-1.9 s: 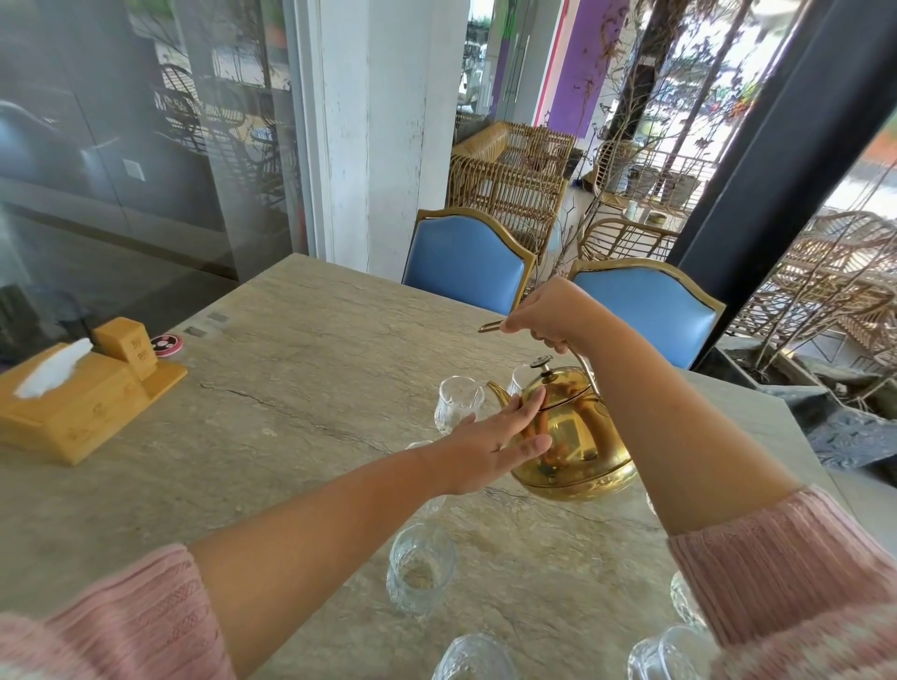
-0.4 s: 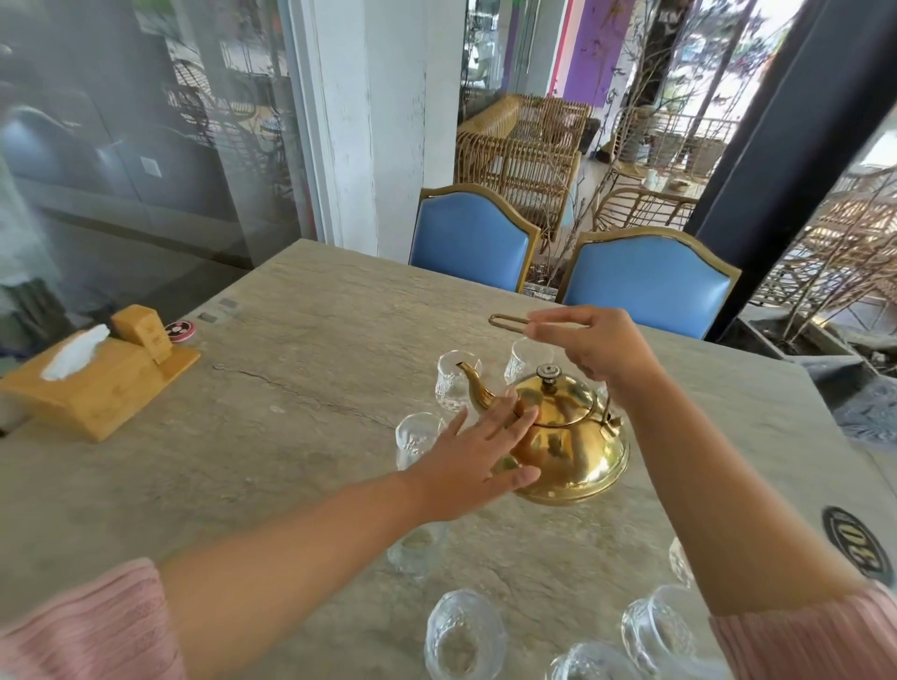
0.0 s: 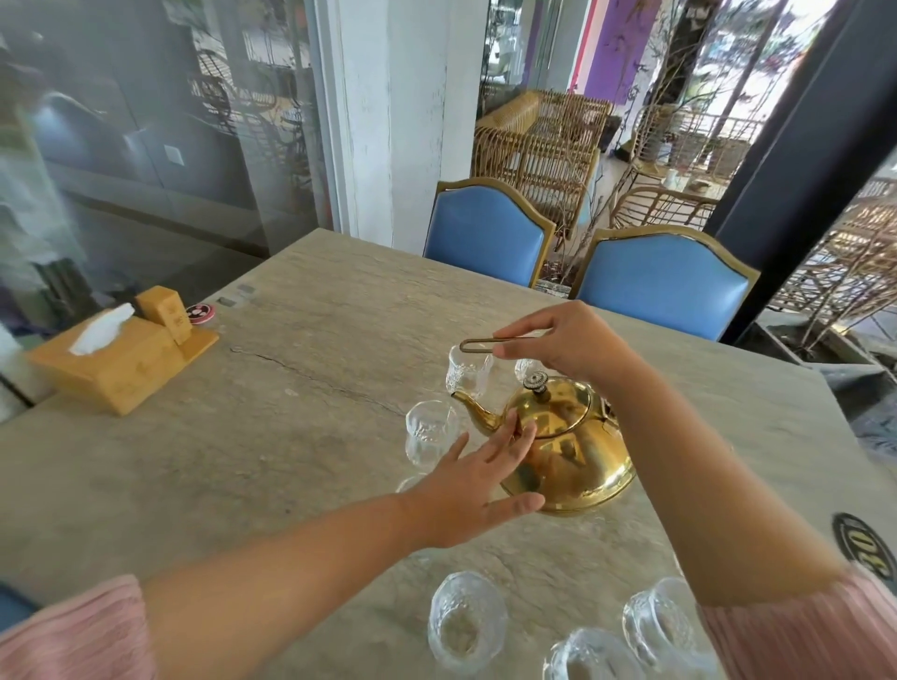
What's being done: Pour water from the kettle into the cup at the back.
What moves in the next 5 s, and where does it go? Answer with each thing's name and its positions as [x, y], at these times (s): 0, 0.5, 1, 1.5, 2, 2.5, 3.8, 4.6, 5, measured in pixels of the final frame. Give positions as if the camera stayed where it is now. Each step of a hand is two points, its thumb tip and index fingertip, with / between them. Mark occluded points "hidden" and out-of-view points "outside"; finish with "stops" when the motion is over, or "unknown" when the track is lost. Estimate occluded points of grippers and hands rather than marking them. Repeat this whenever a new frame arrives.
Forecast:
gold metal kettle: [563, 446] [560, 453] [559, 450] [557, 444] [557, 441] [560, 443] [583, 493] [581, 513] [587, 508]
left hand: [539, 498]/[538, 420] [531, 496]/[531, 427] [530, 492]/[529, 424] [530, 486]/[526, 419] [530, 483]/[528, 417] [532, 484]/[530, 418] [558, 550]/[548, 460] [570, 587]/[541, 489] [568, 573]/[547, 485]
right hand: [489, 346]/[491, 335] [460, 360]/[461, 351] [453, 360]/[454, 353] [449, 359]/[452, 350] [450, 357]/[453, 347] [450, 357]/[454, 352] [518, 391]/[515, 380] [463, 445]/[454, 425] [464, 439]/[458, 420]

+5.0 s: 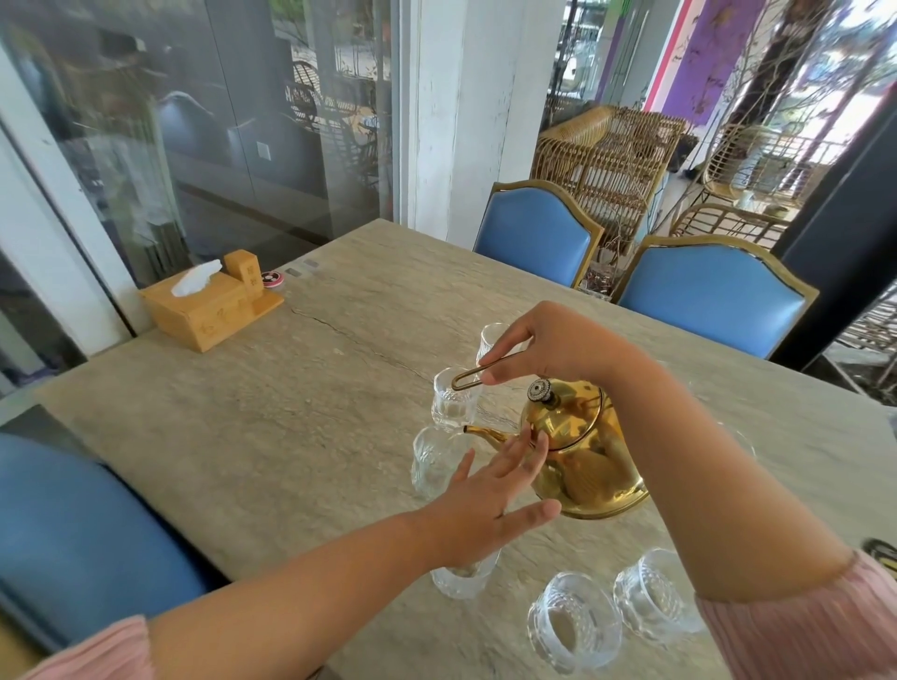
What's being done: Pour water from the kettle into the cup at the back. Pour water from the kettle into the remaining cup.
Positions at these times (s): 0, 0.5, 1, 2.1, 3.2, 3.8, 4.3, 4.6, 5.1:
gold metal kettle: [579, 449] [582, 444] [585, 442] [584, 452] [616, 481] [623, 487] [624, 501] [625, 512] [623, 518]
left hand: [555, 505]/[547, 431] [555, 499]/[548, 426] [554, 495]/[551, 423] [552, 498]/[549, 431] [566, 497]/[588, 443] [598, 558]/[581, 470] [569, 582]/[524, 488] [478, 554]/[426, 477] [527, 597]/[523, 558]
right hand: [476, 374]/[474, 362] [475, 368]/[472, 356] [474, 367]/[472, 356] [478, 375]/[474, 362] [578, 366]/[578, 354] [574, 402]/[557, 387] [547, 424]/[533, 412] [535, 451]/[521, 437] [521, 471]/[510, 454]

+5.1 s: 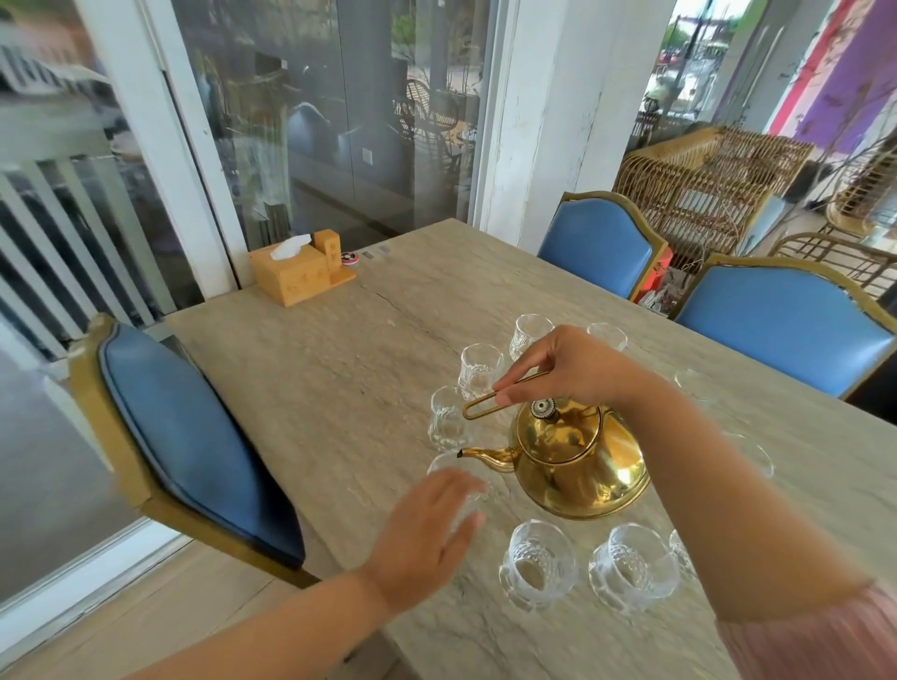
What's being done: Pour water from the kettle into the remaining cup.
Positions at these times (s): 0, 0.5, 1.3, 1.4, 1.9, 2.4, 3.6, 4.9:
gold metal kettle: [575, 454] [574, 459] [583, 453] [585, 453] [589, 452] [590, 447] [589, 450] [613, 441]
left hand: [483, 505]/[490, 480] [584, 521]/[568, 442] [599, 517]/[579, 434] [600, 518]/[581, 435] [604, 520]/[585, 436] [607, 521]/[586, 435] [601, 516]/[585, 435] [610, 479]/[607, 405]
right hand: [493, 399]/[490, 390] [489, 402]/[485, 392] [481, 408]/[480, 399] [480, 411]/[480, 400] [481, 416]/[480, 403] [481, 418]/[479, 405] [493, 415]/[488, 404] [592, 334]/[600, 343]

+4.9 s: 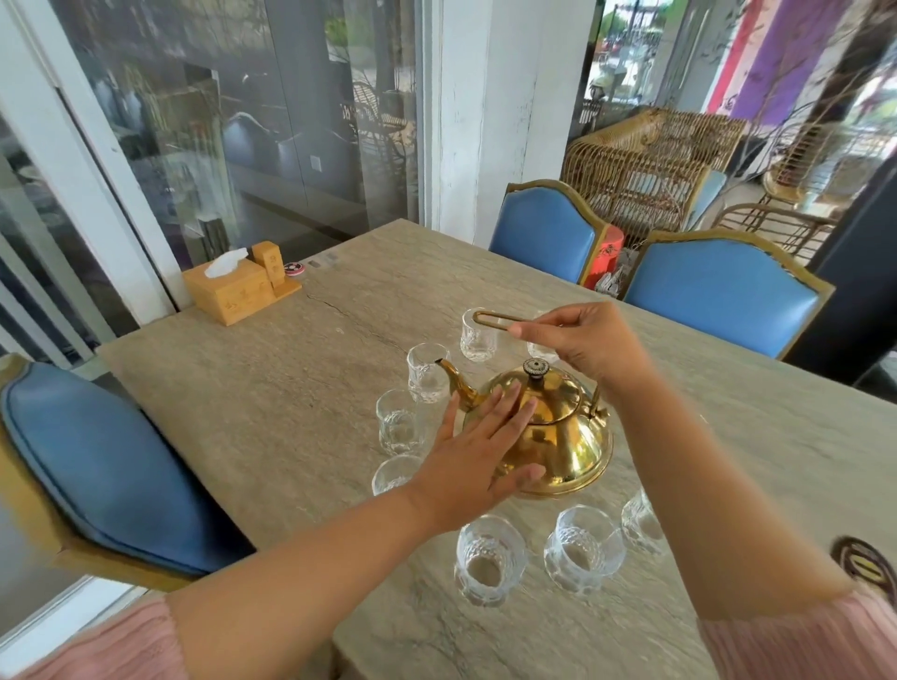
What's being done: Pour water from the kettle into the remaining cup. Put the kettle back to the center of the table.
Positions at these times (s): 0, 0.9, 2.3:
gold metal kettle: [540, 428] [502, 410] [510, 418]
left hand: [540, 465]/[536, 392] [500, 420]/[523, 372] [500, 430]/[530, 381]
right hand: [507, 323]/[519, 331] [530, 338]/[533, 333] [530, 363]/[571, 344]

